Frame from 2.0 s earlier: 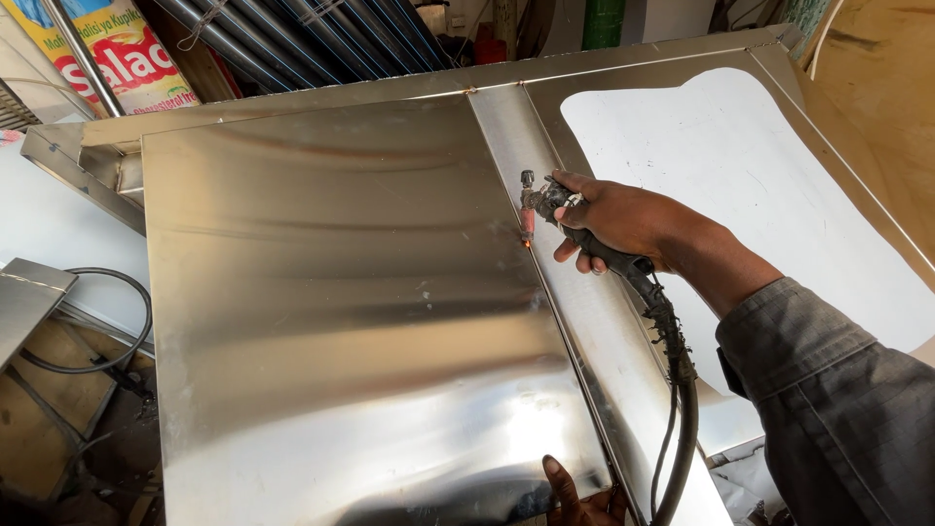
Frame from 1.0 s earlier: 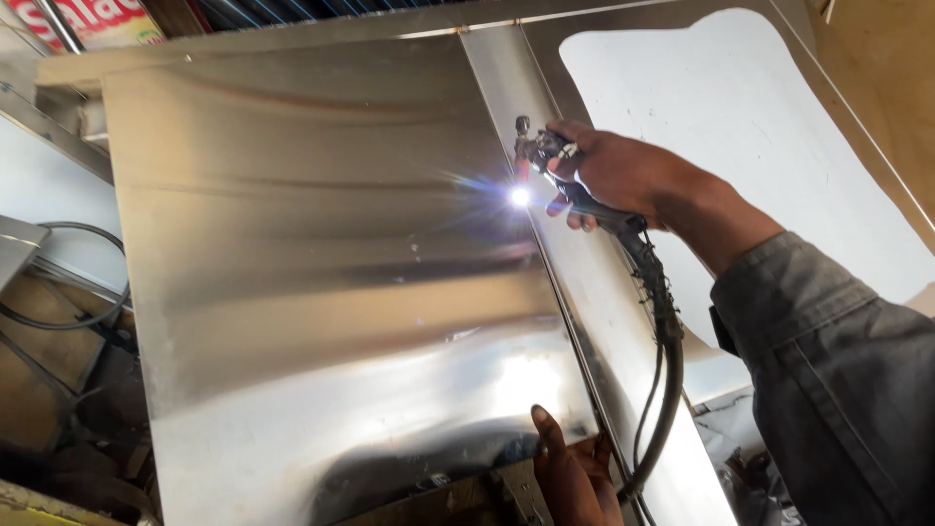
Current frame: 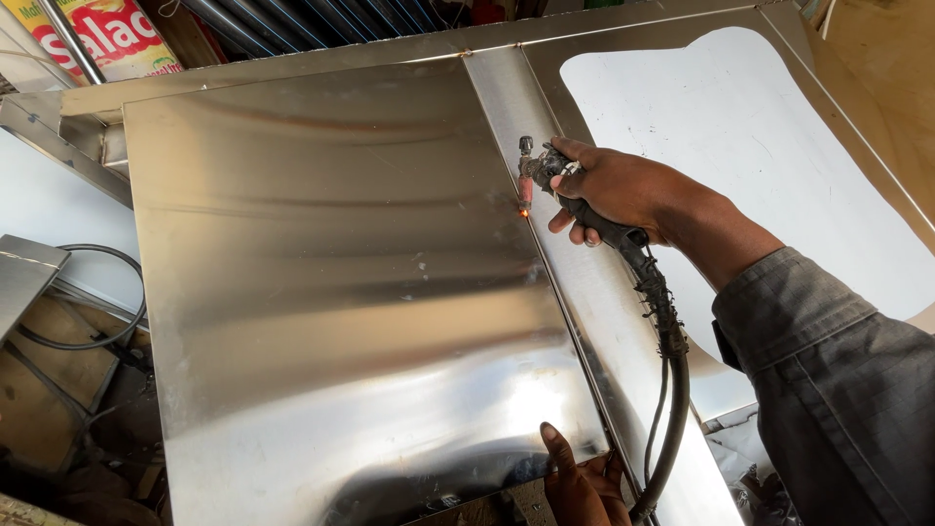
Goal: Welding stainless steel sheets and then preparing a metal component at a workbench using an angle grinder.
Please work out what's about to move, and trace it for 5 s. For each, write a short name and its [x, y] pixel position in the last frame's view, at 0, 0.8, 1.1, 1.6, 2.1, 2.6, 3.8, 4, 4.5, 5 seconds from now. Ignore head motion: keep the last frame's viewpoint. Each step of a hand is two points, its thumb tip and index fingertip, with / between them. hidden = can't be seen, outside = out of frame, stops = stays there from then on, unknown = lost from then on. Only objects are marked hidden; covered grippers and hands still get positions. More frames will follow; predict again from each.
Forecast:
TIG welding torch with pink nozzle: [584, 207] [581, 216] [581, 219] [581, 217] [581, 215] [580, 218] [614, 249] [612, 246] [586, 247] [640, 252]
right hand: [560, 179]/[557, 144] [556, 187]/[549, 156] [562, 191]/[551, 155] [557, 186]/[555, 149] [555, 184]/[556, 146] [557, 187]/[552, 149] [627, 236]/[625, 207] [623, 241]/[645, 200] [592, 243]/[599, 220] [643, 257]/[655, 210]

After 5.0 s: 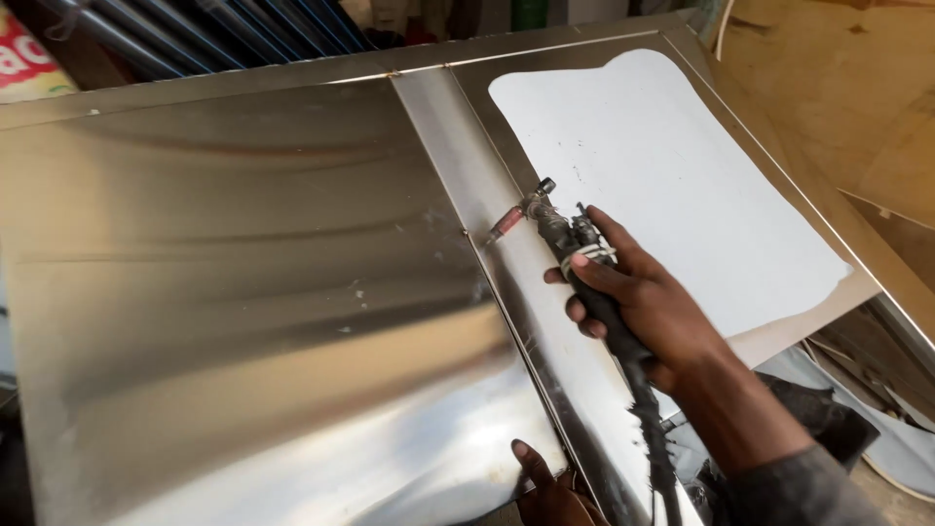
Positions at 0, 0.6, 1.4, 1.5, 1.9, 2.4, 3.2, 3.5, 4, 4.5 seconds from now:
TIG welding torch with pink nozzle: [579, 260] [546, 271] [541, 284] [543, 286] [545, 285] [564, 292] [719, 302] [770, 301] [778, 308] [770, 317]
left hand: [520, 438]/[553, 450] [525, 445]/[552, 481] [532, 447]/[559, 502] [537, 445]/[580, 476] [535, 445]/[568, 501] [540, 456]/[549, 476] [575, 452]/[551, 464] [584, 459]/[559, 485] [608, 472]/[569, 501] [606, 464]/[565, 490]
right hand: [581, 265]/[589, 215] [538, 268]/[568, 227] [529, 287]/[562, 243] [530, 299]/[548, 249] [537, 287]/[562, 245] [560, 293]/[574, 255] [728, 311]/[737, 256] [782, 312]/[782, 257] [785, 312]/[789, 267] [772, 320]/[777, 278]

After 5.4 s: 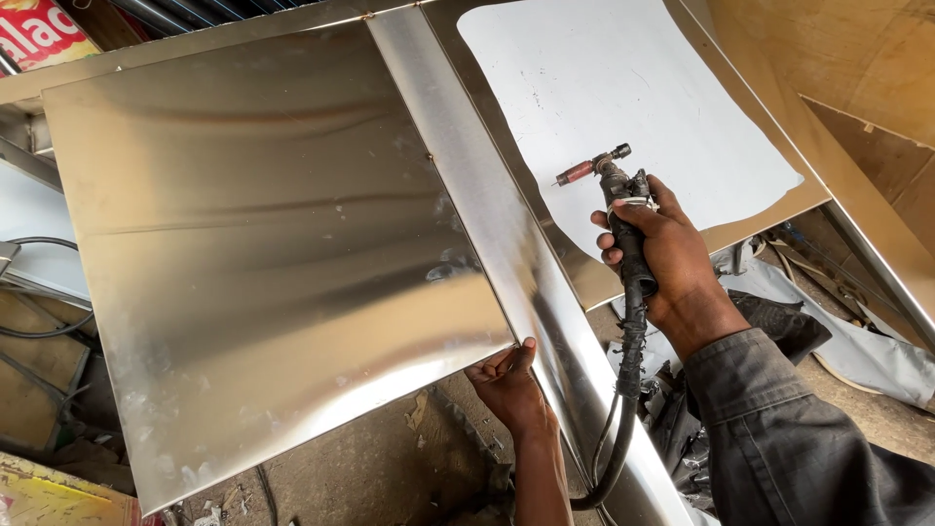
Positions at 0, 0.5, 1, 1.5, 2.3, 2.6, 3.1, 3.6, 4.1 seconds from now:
TIG welding torch with pink nozzle: [627, 209] [642, 253] [592, 326] [583, 359] [676, 347] [680, 355] [673, 345] [602, 304] [688, 327]
left hand: [529, 342]/[499, 361] [440, 370]/[442, 367] [385, 354]/[386, 381] [382, 355]/[380, 389] [402, 368]/[416, 385] [407, 369]/[417, 382] [408, 370]/[417, 380] [458, 353]/[461, 360] [418, 287]/[421, 290]
right hand: [620, 206]/[637, 177] [634, 254]/[644, 225] [576, 333]/[601, 293] [579, 358]/[598, 326] [682, 342]/[687, 330] [686, 348]/[682, 339] [685, 338]/[677, 320] [602, 304]/[626, 270] [706, 309]/[728, 298]

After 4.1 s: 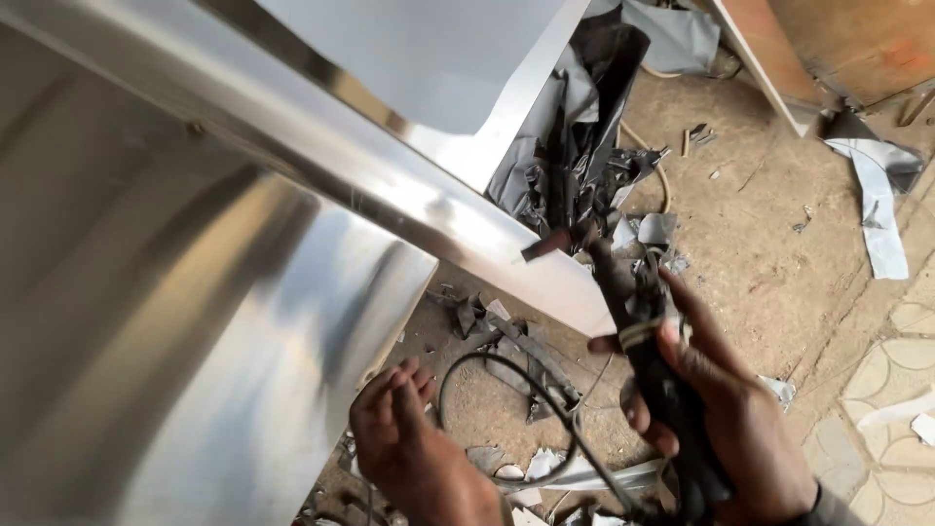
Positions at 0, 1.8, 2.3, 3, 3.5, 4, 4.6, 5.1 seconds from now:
TIG welding torch with pink nozzle: [646, 329] [499, 423] [491, 384] [487, 374] [470, 384] [446, 374] [458, 369] [491, 375]
right hand: [665, 334]/[654, 262] [518, 432]/[501, 405] [510, 389]/[493, 369] [502, 382]/[481, 360] [484, 390]/[478, 374] [435, 362]/[431, 369] [458, 362]/[445, 357] [506, 379]/[494, 366]

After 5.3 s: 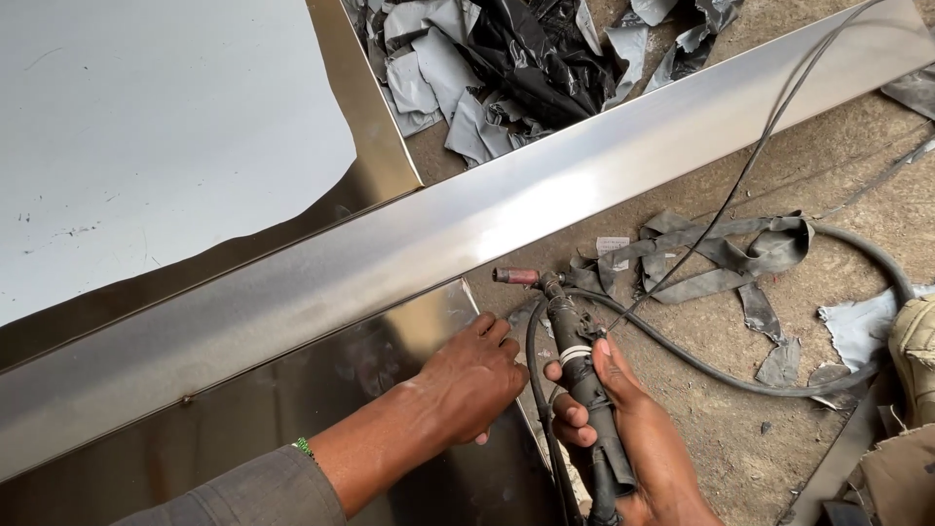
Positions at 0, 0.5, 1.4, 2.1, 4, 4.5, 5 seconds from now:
TIG welding torch with pink nozzle: [579, 358] [553, 363] [633, 343] hidden hidden hidden hidden
left hand: [483, 447]/[494, 392] [482, 450]/[501, 386] [524, 368]/[530, 361] unknown
right hand: [595, 347]/[577, 342] [572, 349]/[531, 372] [628, 343]/[656, 275] unknown

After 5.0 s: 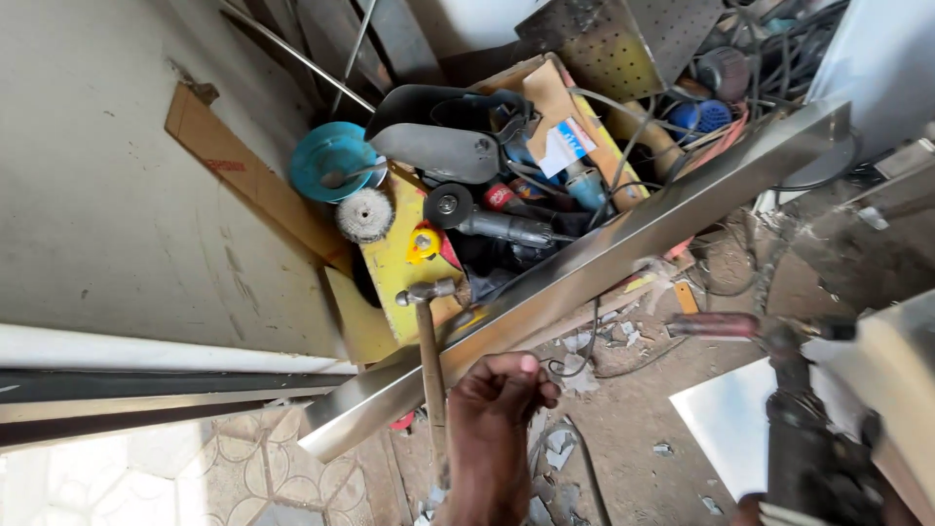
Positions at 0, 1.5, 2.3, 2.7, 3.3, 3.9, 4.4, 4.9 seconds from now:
TIG welding torch with pink nozzle: [804, 460] [473, 276] [473, 276] [473, 276] [473, 276] hidden hidden hidden
grey angle grinder: [494, 224] [494, 224] [490, 218] [482, 199] [380, 137] [438, 203] [419, 214] [418, 225]
left hand: [546, 353]/[541, 358] [378, 237]/[376, 230] [511, 213]/[504, 240] [504, 191]/[489, 196] [452, 135]/[450, 148] [463, 209]/[463, 213] [440, 211]/[436, 215] [443, 221]/[435, 227]
right hand: [842, 496]/[828, 428] [426, 234]/[420, 241] [561, 223]/[553, 231] [592, 251]/[585, 258] [579, 204]/[571, 204] [462, 179]/[452, 195] [516, 259]/[508, 259] [512, 300]/[509, 297]

